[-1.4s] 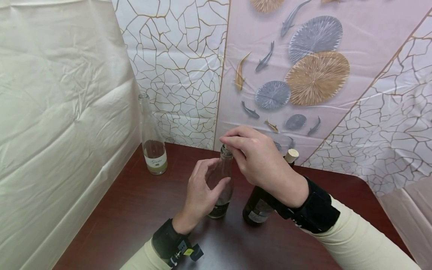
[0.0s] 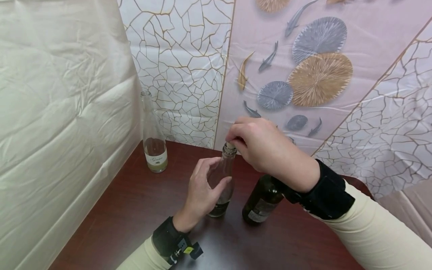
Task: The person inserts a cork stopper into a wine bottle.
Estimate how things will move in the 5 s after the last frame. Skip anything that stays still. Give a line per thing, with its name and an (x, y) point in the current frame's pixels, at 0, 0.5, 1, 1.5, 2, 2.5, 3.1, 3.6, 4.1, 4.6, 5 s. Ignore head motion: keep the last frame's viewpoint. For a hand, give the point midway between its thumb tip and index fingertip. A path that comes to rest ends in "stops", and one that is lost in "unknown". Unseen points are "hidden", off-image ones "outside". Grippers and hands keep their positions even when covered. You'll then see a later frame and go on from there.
left hand: (230, 168) (230, 167) (230, 168) (229, 169) (212, 187) (205, 201) (196, 197) (176, 182) (154, 151) (151, 127) (156, 118)
right hand: (233, 142) (233, 143) (234, 142) (234, 141) (249, 174) (243, 201) (236, 200) (238, 203) (239, 206) (240, 208) (241, 209)

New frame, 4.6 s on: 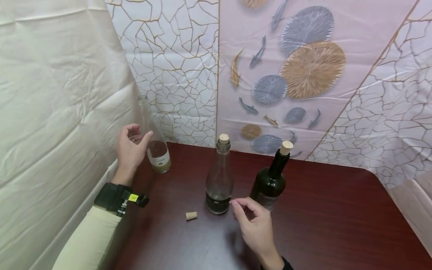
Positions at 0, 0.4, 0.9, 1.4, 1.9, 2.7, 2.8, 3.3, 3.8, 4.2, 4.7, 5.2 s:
clear glass bottle with white label: (155, 142) (155, 142) (157, 141) (157, 145) (159, 151) (161, 161) (161, 163) (161, 170) (162, 178) (161, 182) stops
left hand: (150, 129) (154, 121) (158, 122) (160, 125) (162, 132) (163, 142) (163, 144) (164, 152) (164, 159) (164, 163) (163, 165) (147, 178)
right hand: (236, 202) (237, 204) (235, 204) (232, 205) (227, 207) (225, 209) (225, 209) (225, 210) stops

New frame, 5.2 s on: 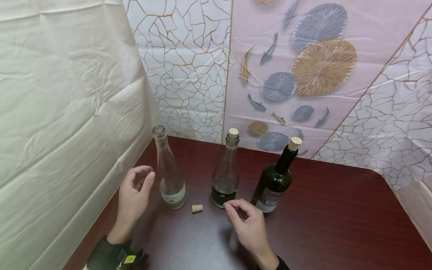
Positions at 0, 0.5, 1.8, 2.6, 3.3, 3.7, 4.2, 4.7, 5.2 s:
tan cork stopper: (197, 208) (197, 208) (192, 206) (189, 205) (187, 197) (192, 197) stops
left hand: (157, 170) (153, 186) (153, 191) (155, 192) (172, 199) (190, 198) (197, 199) stops
right hand: (229, 205) (212, 205) (196, 205) (193, 204) (192, 197) (198, 194) (202, 194) stops

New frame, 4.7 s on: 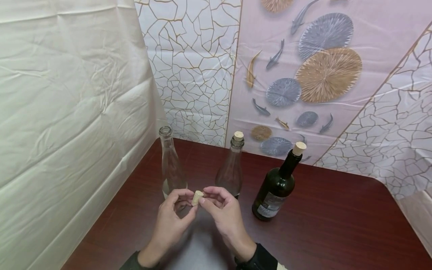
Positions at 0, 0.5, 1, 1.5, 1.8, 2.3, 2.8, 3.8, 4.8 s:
tan cork stopper: (197, 198) (197, 199) (199, 204) (199, 204) (200, 202) (199, 203) (199, 204) (187, 171) (179, 132)
left hand: (200, 200) (199, 200) (201, 204) (201, 204) (193, 191) (168, 149) (175, 143) (175, 147) (175, 147)
right hand: (207, 193) (208, 196) (207, 202) (207, 202) (207, 201) (207, 203) (206, 202) (192, 166) (183, 126)

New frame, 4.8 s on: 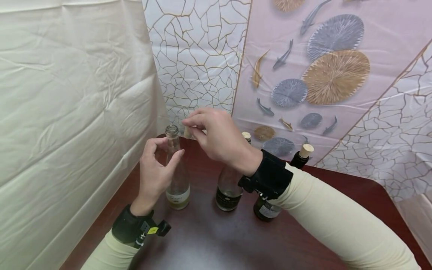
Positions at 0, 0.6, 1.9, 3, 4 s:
tan cork stopper: (187, 131) (176, 123) (169, 127) (170, 126) hidden
right hand: (191, 125) (177, 116) (169, 123) (169, 117) unknown

